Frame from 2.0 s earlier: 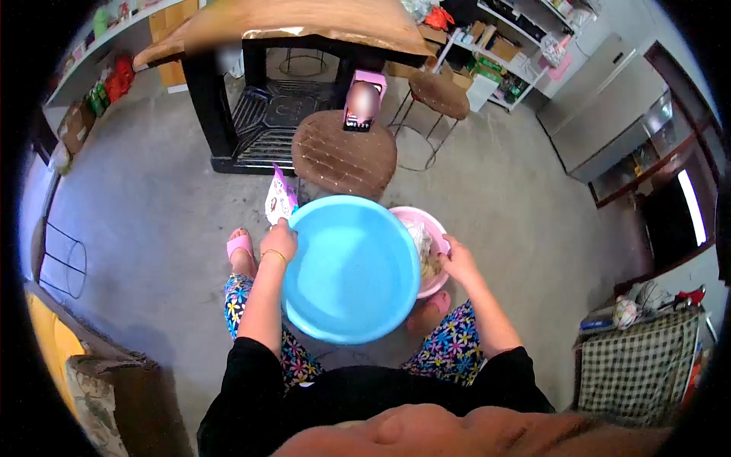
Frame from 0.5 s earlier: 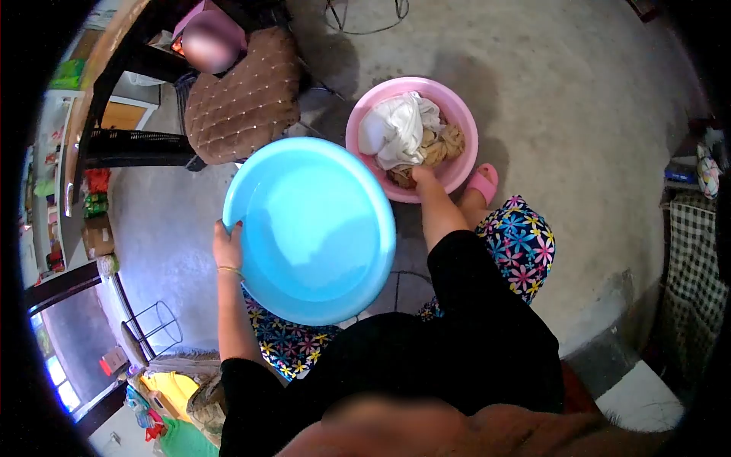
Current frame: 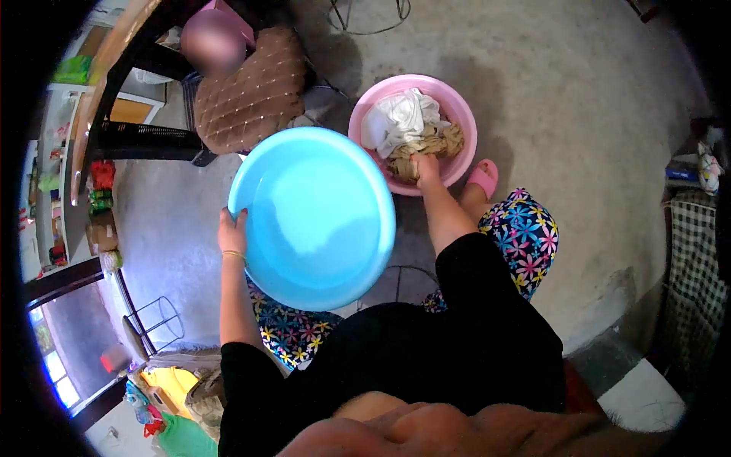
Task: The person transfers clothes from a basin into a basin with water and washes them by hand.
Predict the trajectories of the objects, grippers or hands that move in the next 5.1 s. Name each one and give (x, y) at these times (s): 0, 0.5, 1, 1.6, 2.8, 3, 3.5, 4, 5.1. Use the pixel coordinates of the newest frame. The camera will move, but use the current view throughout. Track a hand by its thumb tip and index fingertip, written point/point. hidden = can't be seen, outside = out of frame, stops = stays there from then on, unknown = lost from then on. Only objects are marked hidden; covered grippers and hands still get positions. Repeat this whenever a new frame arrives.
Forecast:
beige shirt with black lettering: (429, 149) (407, 148) (227, 356) (263, 255) (276, 224) (279, 222) (282, 223) (286, 227) (280, 233)
left hand: (242, 211)/(232, 210) (241, 205)/(231, 206) (239, 209)/(211, 197) (270, 230)/(262, 215) (318, 225)/(295, 192) (321, 220)/(301, 187) (304, 199)/(308, 198) (303, 194)/(316, 192) (308, 194)/(319, 185)
right hand: (414, 155)/(416, 153) (438, 107)/(428, 104) (346, 91)/(288, 106) (259, 210)/(257, 213) (309, 207)/(293, 186) (312, 208)/(296, 181) (301, 220)/(286, 188) (301, 217)/(289, 195) (296, 219)/(283, 199)

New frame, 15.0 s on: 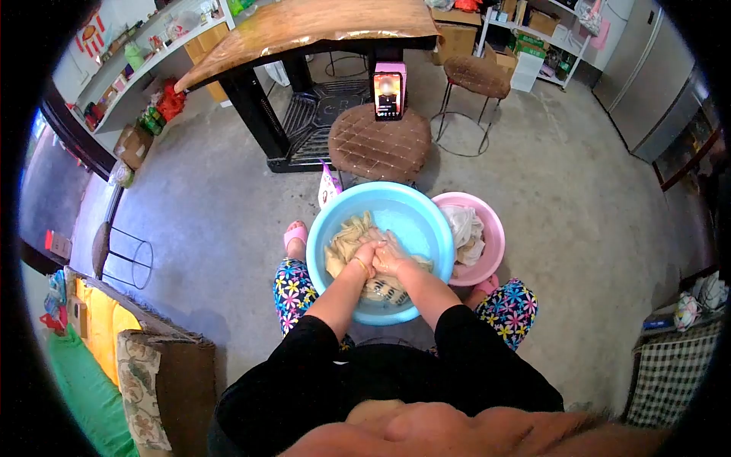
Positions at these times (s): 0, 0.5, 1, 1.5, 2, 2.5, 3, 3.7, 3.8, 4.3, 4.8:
left hand: (384, 241)/(393, 240) (383, 240)/(391, 237) (383, 241)/(389, 235) (381, 240)/(389, 238) (383, 242)/(394, 243) (384, 244)/(395, 244) (381, 243)/(389, 241) (376, 232)/(387, 238) (375, 230)/(386, 236) (376, 232)/(385, 239) (370, 237)/(379, 249)
right hand: (367, 254)/(361, 238) (365, 252)/(360, 239) (367, 253)/(360, 238) (369, 252)/(361, 238) (372, 250)/(366, 237) (370, 252)/(362, 237) (366, 251)/(359, 237) (374, 254)/(371, 246) (372, 252)/(370, 243) (393, 223)/(391, 214) (452, 230)/(455, 227)

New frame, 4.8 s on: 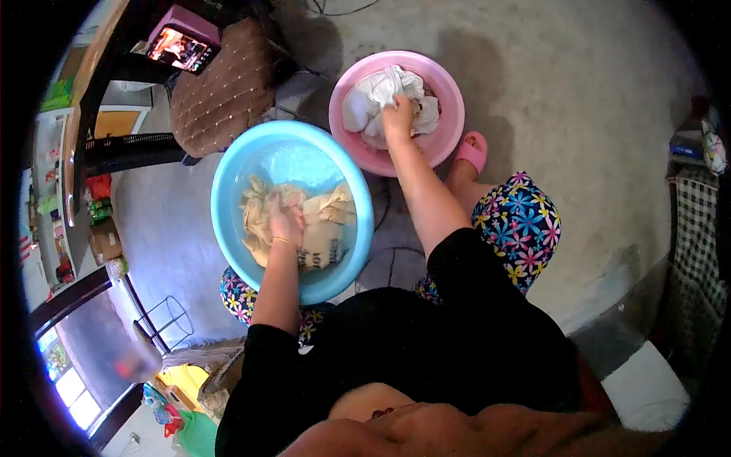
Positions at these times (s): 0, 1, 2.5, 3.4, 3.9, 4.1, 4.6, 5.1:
large white garment: (385, 101) (387, 99) (440, 79) (382, 89) (384, 100) stops
right hand: (385, 103)/(390, 95) (390, 95)/(393, 86) (485, 67)/(477, 53) (404, 74)/(405, 65) (369, 85)/(379, 79) (385, 82)/(391, 63) (389, 74)/(397, 76) (387, 67)/(396, 66)

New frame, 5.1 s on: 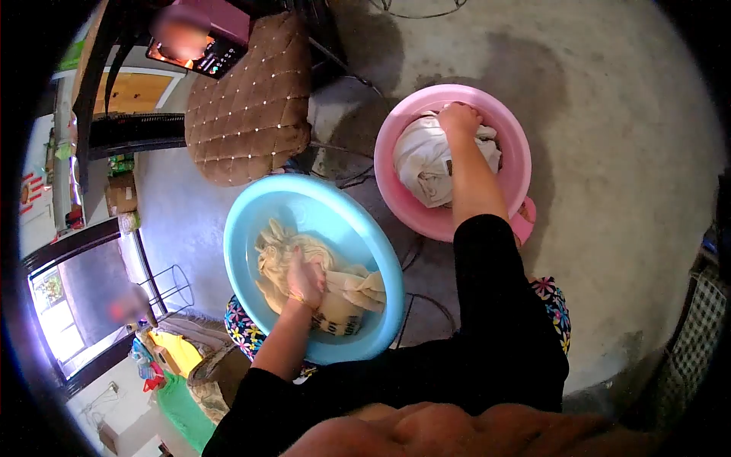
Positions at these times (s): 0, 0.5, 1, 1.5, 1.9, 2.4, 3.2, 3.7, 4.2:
large white garment: (434, 159) (434, 159) (434, 159) (440, 160) (441, 144) (449, 146) (442, 141) (441, 148) (460, 162)
small white cloth: hidden (440, 57) (303, 260) stops
left hand: (293, 244)/(318, 257) (298, 243)/(323, 255) (296, 241)/(315, 245) (299, 244)/(309, 239) (300, 251)/(310, 245) (299, 256)/(310, 256) stops
right hand: (447, 108)/(457, 107) (464, 57)/(459, 58) (258, 250)/(251, 212) (445, 171)/(477, 159) (405, 140)/(417, 125) (455, 156)/(476, 154) (479, 164)/(474, 166) (473, 169)/(461, 155) (482, 171)/(469, 153)

